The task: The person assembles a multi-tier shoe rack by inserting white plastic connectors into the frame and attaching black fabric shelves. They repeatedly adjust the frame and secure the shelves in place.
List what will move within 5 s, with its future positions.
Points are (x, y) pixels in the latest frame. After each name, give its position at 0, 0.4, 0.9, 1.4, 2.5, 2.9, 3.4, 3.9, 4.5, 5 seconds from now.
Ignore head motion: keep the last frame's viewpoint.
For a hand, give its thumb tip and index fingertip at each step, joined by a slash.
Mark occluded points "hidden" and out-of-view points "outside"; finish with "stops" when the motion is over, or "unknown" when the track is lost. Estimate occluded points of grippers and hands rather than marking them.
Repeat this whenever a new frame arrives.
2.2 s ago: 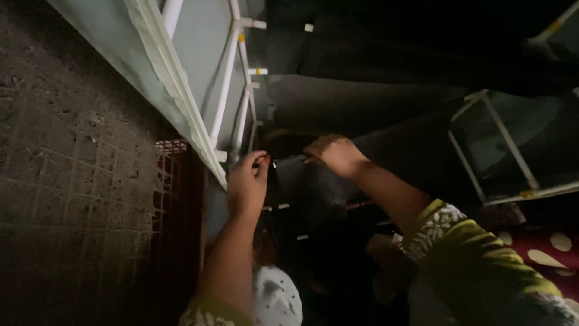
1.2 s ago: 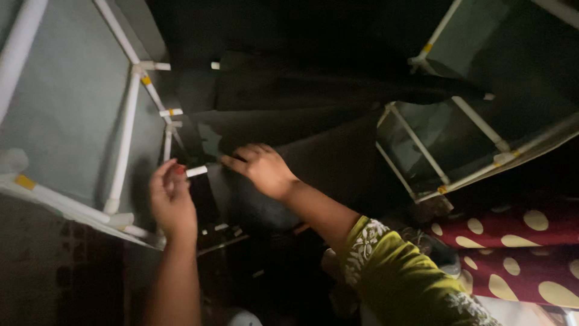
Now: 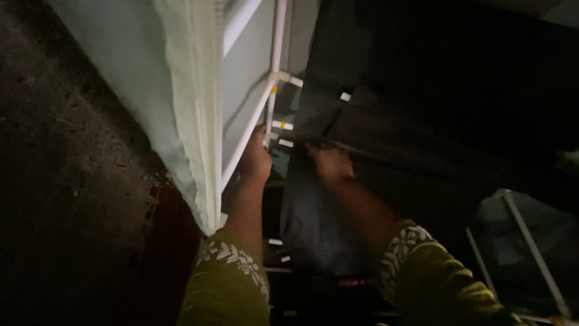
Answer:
black fabric shelf with white rods: (371, 168) (370, 167) (307, 178) (305, 188) (337, 215) (337, 215) (337, 215) (369, 225) (358, 232) (353, 225)
black fabric shelf with white rods: (443, 136) (443, 136) (443, 136) (443, 136) (442, 171) (446, 138) (393, 169) (393, 179) stops
white shoe rack frame with grey cover: (253, 122) (256, 116) (267, 115) (257, 123) (223, 139) (234, 141) (241, 150) (278, 138) (278, 138) (270, 142)
left hand: (260, 146)/(264, 126) (264, 128)/(265, 123) (266, 129)/(259, 119) (265, 135)/(261, 129) (255, 161)/(249, 140) (267, 178)/(249, 154) (272, 191)/(257, 160) (289, 227)/(298, 213) (226, 244)/(220, 243) (235, 209)/(222, 204)
right hand: (315, 158)/(311, 146) (314, 153)/(312, 141) (307, 150)/(305, 142) (306, 163)/(302, 141) (354, 193)/(352, 190) (420, 130)/(434, 142) (378, 167)/(386, 177) (303, 238)/(307, 221) (306, 251)/(292, 228) (301, 240)/(283, 215)

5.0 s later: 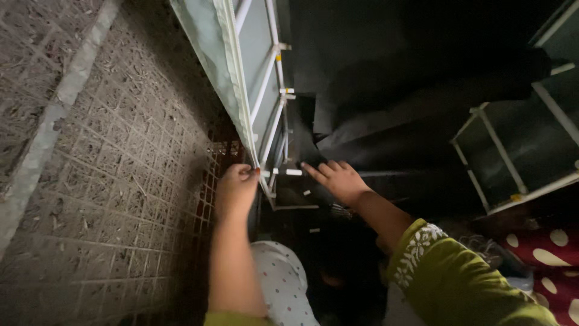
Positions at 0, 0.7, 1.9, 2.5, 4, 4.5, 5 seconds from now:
black fabric shelf with white rods: (380, 158) (382, 157) (388, 160) (377, 162) (365, 165) (383, 161) (395, 155)
white shoe rack frame with grey cover: (264, 95) (270, 92) (267, 85) (255, 99) (343, 140) (305, 135) (306, 135)
left hand: (259, 170)/(246, 168) (263, 166)/(259, 178) (262, 164)/(261, 174) (263, 172)/(255, 179) (415, 188)/(411, 184) (422, 191)/(421, 185) (447, 190)/(445, 186)
right hand: (332, 183)/(308, 163) (329, 185)/(304, 168) (323, 187)/(301, 167) (320, 184)/(307, 166) (493, 203)/(505, 197) (468, 198)/(476, 206) (480, 192)/(481, 197)

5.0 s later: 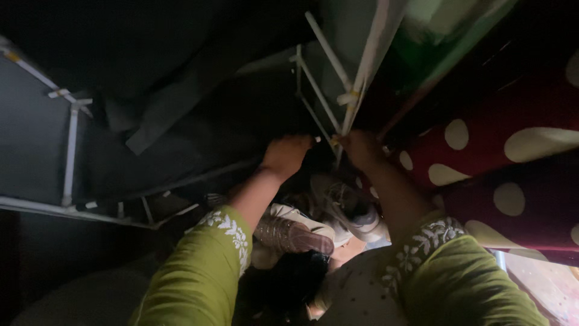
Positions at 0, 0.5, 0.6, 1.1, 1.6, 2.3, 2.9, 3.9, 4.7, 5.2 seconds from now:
black fabric shelf with white rods: (213, 136) (213, 136) (213, 136) (210, 131) (205, 136) (201, 134) (209, 145) (216, 142) (218, 145) (213, 145)
white shoe rack frame with grey cover: (72, 149) (70, 146) (71, 148) (64, 146) (63, 154) (65, 152) (69, 163) (49, 109) (48, 109) (22, 118)
left hand: (305, 149)/(304, 144) (304, 149)/(302, 146) (305, 150)/(302, 147) (304, 152)/(302, 147) (306, 150)/(302, 149) (284, 159)/(273, 153) (300, 161)/(290, 157) (223, 187)/(183, 163) (215, 185)/(183, 164) (252, 177)/(243, 155)
right hand: (337, 140)/(343, 143) (322, 142)/(332, 150) (324, 141)/(331, 147) (321, 140)/(333, 149) (325, 154)/(320, 143) (320, 145)/(323, 150) (344, 168)/(340, 147) (341, 144)/(347, 143) (326, 139)/(342, 146) (335, 152)/(345, 146)

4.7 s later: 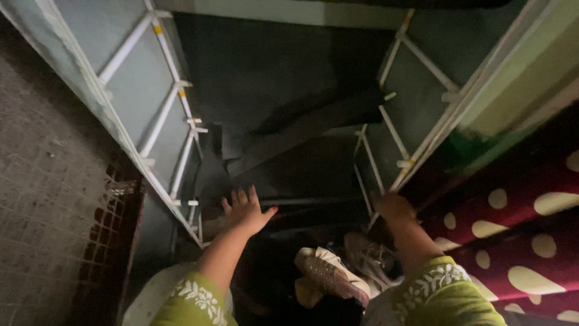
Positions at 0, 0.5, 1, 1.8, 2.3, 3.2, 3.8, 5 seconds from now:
black fabric shelf with white rods: (285, 177) (282, 175) (277, 171) (267, 174) (289, 167) (290, 169) (289, 170) (286, 176)
white shoe rack frame with grey cover: (161, 118) (138, 120) (170, 155) (161, 166) (169, 159) (169, 159) (166, 162) (169, 173)
left hand: (275, 210)/(250, 186) (308, 210)/(304, 190) (363, 194)/(364, 192) (341, 205)/(338, 199) (366, 200)/(365, 195) stops
right hand: (373, 193)/(385, 203) (376, 207)/(384, 204) (378, 201)/(383, 198) (375, 201)/(385, 210) (382, 197)/(397, 207) (388, 195)/(391, 207) stops

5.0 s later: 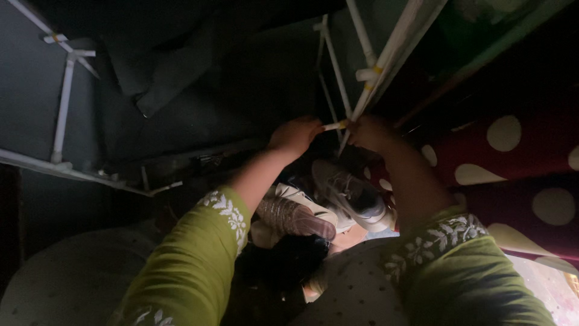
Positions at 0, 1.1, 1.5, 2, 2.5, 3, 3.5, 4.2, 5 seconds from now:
black fabric shelf with white rods: (222, 104) (212, 114) (206, 118) (202, 132) (203, 135) (205, 142) (205, 146) (241, 110) (233, 108)
white shoe rack frame with grey cover: (65, 107) (57, 133) (56, 126) (61, 157) (98, 182) (100, 185) (101, 188) (53, 79) (52, 57)
left hand: (321, 128)/(319, 127) (319, 128)/(315, 129) (313, 136)/(306, 137) (311, 135)/(305, 135) (311, 136)/(309, 132) (311, 131)/(309, 132) (312, 139)/(309, 135) (88, 150)/(60, 143) (79, 132)/(92, 148)
right hand: (345, 123)/(351, 137) (344, 126)/(354, 136) (332, 132)/(368, 111) (333, 125)/(344, 102) (330, 122)/(336, 111) (328, 118)/(336, 121) (332, 128)/(337, 126) (300, 140)/(320, 139) (172, 154)/(165, 145)

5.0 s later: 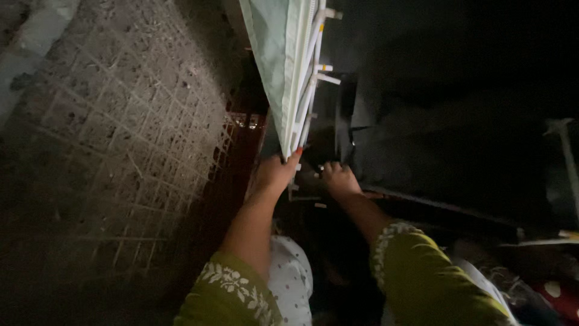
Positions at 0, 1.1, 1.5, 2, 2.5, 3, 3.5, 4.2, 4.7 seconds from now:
black fabric shelf with white rods: (434, 172) (432, 178) (437, 176) (448, 173) (447, 184) stops
black fabric shelf with white rods: (452, 104) (452, 104) (452, 104) (452, 104) (471, 104) (478, 127) (445, 129) (448, 126) (450, 123)
white shoe rack frame with grey cover: (308, 81) (307, 93) (309, 90) (313, 83) (309, 75) (313, 65) (296, 59) (314, 52) (317, 60)
left hand: (300, 149)/(290, 161) (309, 155)/(300, 168) (312, 157)/(304, 166) (311, 164)/(301, 163) (307, 163)/(298, 158) (308, 144)/(289, 143) (283, 126)/(273, 116) (292, 108)/(276, 112) (301, 116)/(292, 109)
right hand: (329, 180)/(325, 169) (331, 182)/(328, 168) (334, 181)/(329, 170) (345, 162)/(351, 148) (402, 136)/(400, 114) (398, 144)/(389, 127) (365, 146)/(363, 130) (368, 146)/(353, 123) (358, 138)/(358, 123)

